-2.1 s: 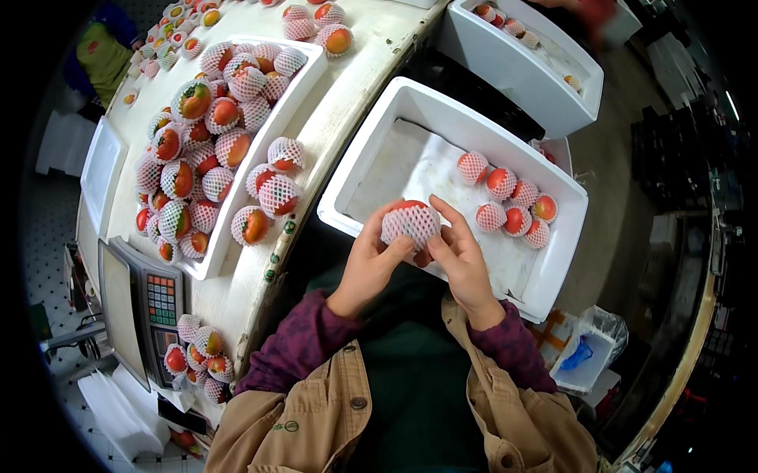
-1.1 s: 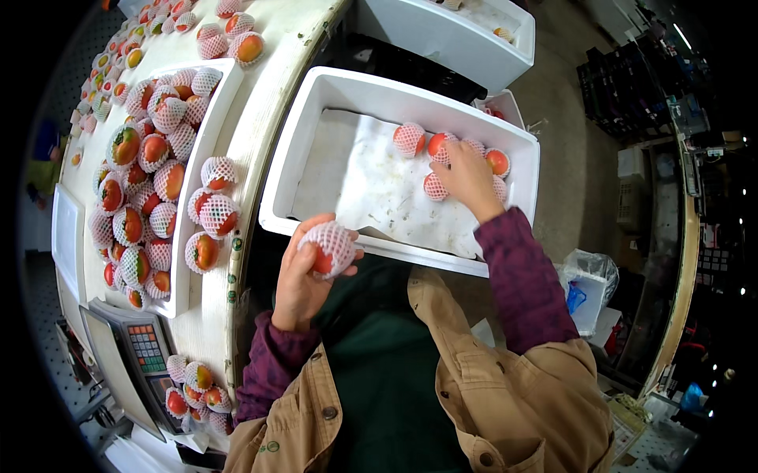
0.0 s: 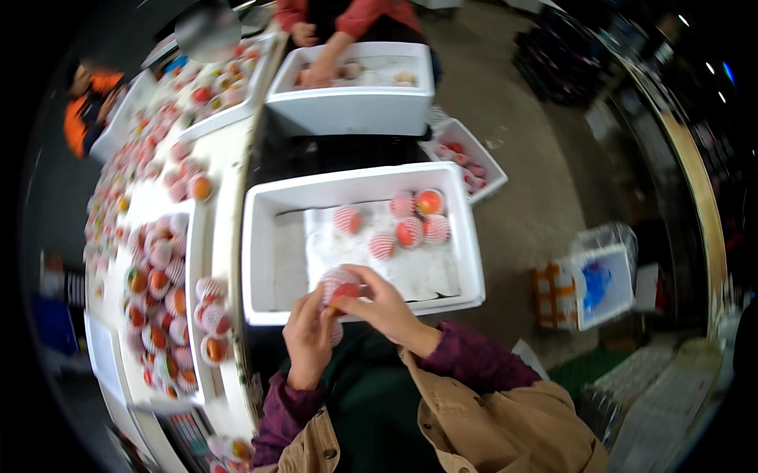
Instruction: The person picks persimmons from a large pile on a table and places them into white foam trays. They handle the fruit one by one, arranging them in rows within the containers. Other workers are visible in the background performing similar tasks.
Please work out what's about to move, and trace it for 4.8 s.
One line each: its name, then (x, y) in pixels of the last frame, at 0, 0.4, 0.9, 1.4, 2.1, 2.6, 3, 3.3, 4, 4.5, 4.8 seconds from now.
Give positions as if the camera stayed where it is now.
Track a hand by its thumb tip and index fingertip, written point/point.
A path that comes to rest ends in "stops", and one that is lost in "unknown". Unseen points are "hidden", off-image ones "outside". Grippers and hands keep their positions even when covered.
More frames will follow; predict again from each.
red fruit in white foam net: (330, 332) (320, 343) (327, 354) (325, 356) (332, 369) (331, 362) (338, 364) (327, 372) (347, 366) (330, 364) (330, 364)
red fruit in white foam net: (340, 289) (339, 318) (338, 326) (334, 328) (337, 335) (338, 328) (331, 323) (328, 328) (331, 326) (332, 315) (320, 311)
left hand: (325, 310)/(321, 285) (302, 308)/(304, 311) (316, 322)/(317, 319) (320, 327)/(314, 324) (333, 335)/(322, 333) (326, 330)/(321, 331) (343, 336)/(320, 312) (309, 337)/(327, 317) (342, 336)/(326, 321) (315, 334)/(311, 329) (322, 339)/(310, 320)
right hand: (339, 300)/(340, 270) (362, 301)/(342, 287) (365, 308)/(345, 293) (356, 316)/(350, 293) (356, 326)/(344, 301) (352, 314)/(349, 298) (348, 310)/(353, 303) (350, 310)/(353, 310) (340, 313)/(345, 312) (334, 302)/(326, 290) (324, 301)/(318, 280)

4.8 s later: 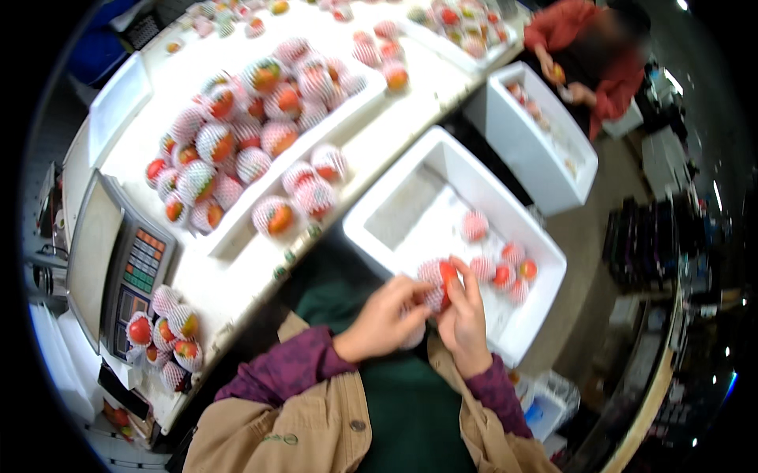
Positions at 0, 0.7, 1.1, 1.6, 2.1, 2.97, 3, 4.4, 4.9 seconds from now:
red fruit in white foam net: (410, 332) (340, 258) (392, 272) (545, 303) (506, 334) (511, 301) (511, 300) hidden hidden
red fruit in white foam net: (438, 284) (373, 37) (384, 32) stops
white foam box of netted red fruit: hidden hidden hidden hidden (514, 273) (514, 273) (514, 273) (462, 310) (504, 314)
left hand: (423, 307)/(430, 285) (342, 254)/(348, 238) (398, 292)/(394, 238) (396, 305)/(407, 283) (456, 285)/(467, 282) (508, 219)/(513, 209) (509, 219)/(512, 208) (525, 273)/(533, 283) (502, 302)/(506, 304)
right hand: (452, 281)/(452, 259) (394, 44)/(377, 50) (422, 260)/(403, 242) (572, 302)/(551, 286) (525, 331)/(514, 329) (516, 300)/(507, 304) (515, 299)/(505, 303) (432, 358)/(427, 360) (461, 369)/(456, 368)

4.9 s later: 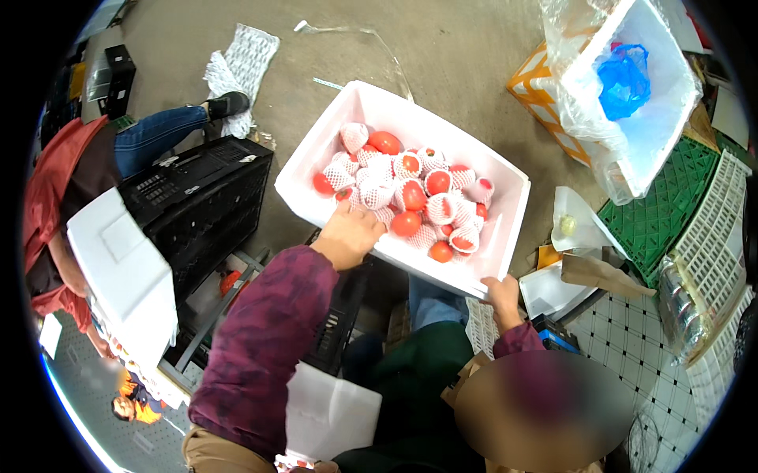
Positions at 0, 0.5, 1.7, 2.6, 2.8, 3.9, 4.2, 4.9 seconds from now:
red fruit in white foam net: (292, 422) (292, 422) (292, 422) (292, 422) (292, 422) (304, 435) (315, 431) (320, 428)
white foam box of netted red fruit: (404, 189) (140, 460) (172, 459) (196, 463) stops
left hand: (368, 242)/(373, 229) outside outside outside (351, 453)/(348, 451) (303, 444)/(289, 432) (310, 439)/(300, 432) (312, 431)/(300, 426)
right hand: (485, 279)/(484, 275) outside (350, 472)/(292, 412) (414, 431)/(406, 419) (349, 414)/(321, 410) (310, 445)/(292, 427) (305, 432)/(296, 417) (307, 430)/(299, 415)

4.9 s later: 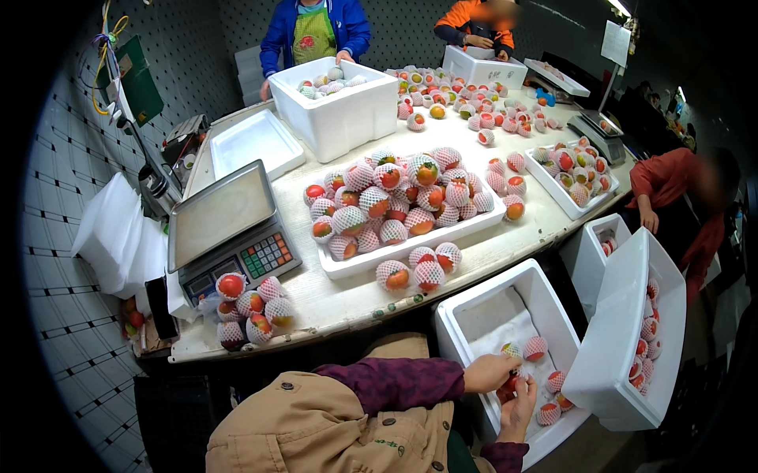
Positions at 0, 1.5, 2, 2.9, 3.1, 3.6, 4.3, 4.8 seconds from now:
red fruit in white foam net: (512, 385) (524, 378) (521, 377) (520, 379) (520, 380) (517, 373) (520, 373) (514, 357)
left hand: (510, 373)/(516, 363) (532, 360)/(527, 358) (520, 351)/(518, 357) (525, 360)/(524, 360) (525, 361)/(523, 361) (521, 349)/(521, 355) (525, 375)/(532, 358) (519, 339)/(528, 348)
right hand: (522, 378)/(526, 373) (541, 379)/(532, 371) (541, 383)/(533, 368) (535, 383)/(535, 368) (535, 383)/(533, 369) (536, 381)/(534, 363) (532, 373)/(531, 372) (529, 375)/(525, 374)

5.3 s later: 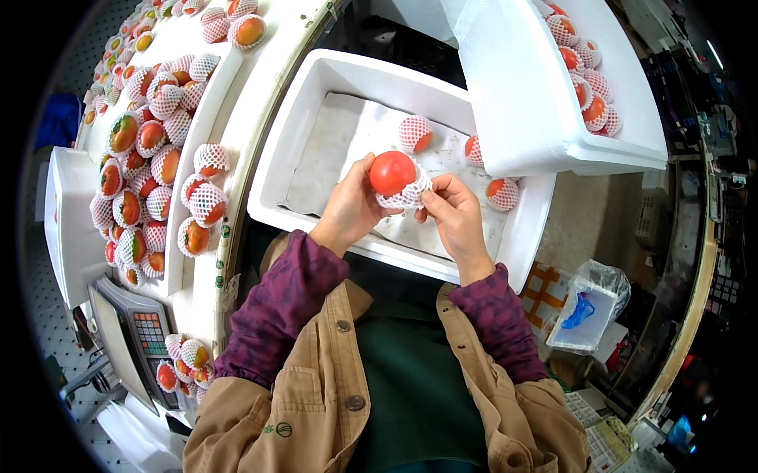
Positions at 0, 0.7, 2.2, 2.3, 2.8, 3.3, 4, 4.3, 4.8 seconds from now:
red fruit in white foam net: (393, 175) (398, 175) (431, 182) (436, 178) (144, 194) (168, 178) (158, 186) stops
green-topped red fruit in foam net: hidden hidden (378, 169) (378, 169) (378, 169) (383, 165) (398, 172) (411, 177) (397, 170)
left hand: (368, 153)/(395, 159) (377, 157)/(398, 158) (433, 208)/(430, 178) (437, 213)/(437, 174) (165, 192)/(142, 173) (183, 187)/(163, 159) (239, 163)/(214, 132) (421, 191)/(417, 148) (374, 157)/(394, 150)
right hand: (428, 191)/(424, 191) (429, 193)/(428, 196) (445, 190)/(435, 162) (448, 194)/(436, 161) (414, 205)/(410, 184) (399, 186)/(398, 151) (415, 171)/(409, 146) (420, 180)/(418, 169) (436, 169)/(431, 173)

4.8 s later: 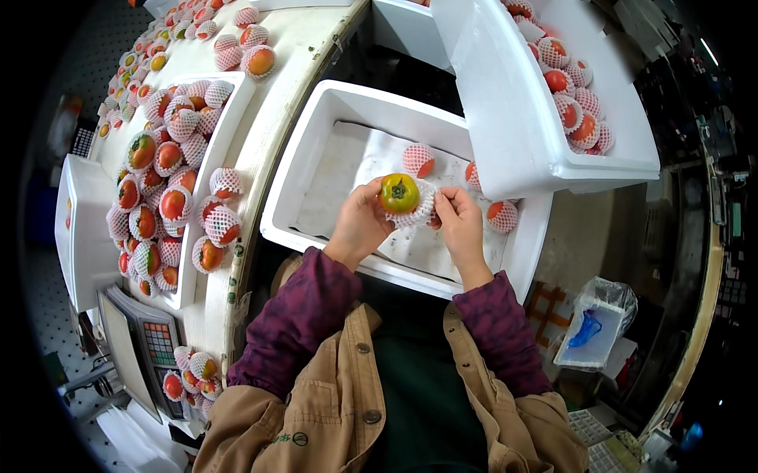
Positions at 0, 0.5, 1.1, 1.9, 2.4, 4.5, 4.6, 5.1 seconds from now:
green-topped red fruit in foam net: (400, 195) (412, 190) (415, 203) (411, 202) (405, 197) (322, 212) (219, 237) (161, 230)
left hand: (379, 183)/(398, 176) (412, 203)/(401, 181) (393, 190)/(392, 185) (403, 198)/(411, 182) (383, 179)/(405, 177) (363, 212)/(323, 179) (246, 230)/(212, 210) (165, 240)/(152, 225)
right hand: (437, 193)/(433, 197) (428, 198)/(431, 196) (420, 203)/(423, 190) (439, 194)/(438, 198) (428, 203)/(429, 198) (440, 201)/(437, 203) (433, 205)/(431, 209) (419, 171)/(419, 147)

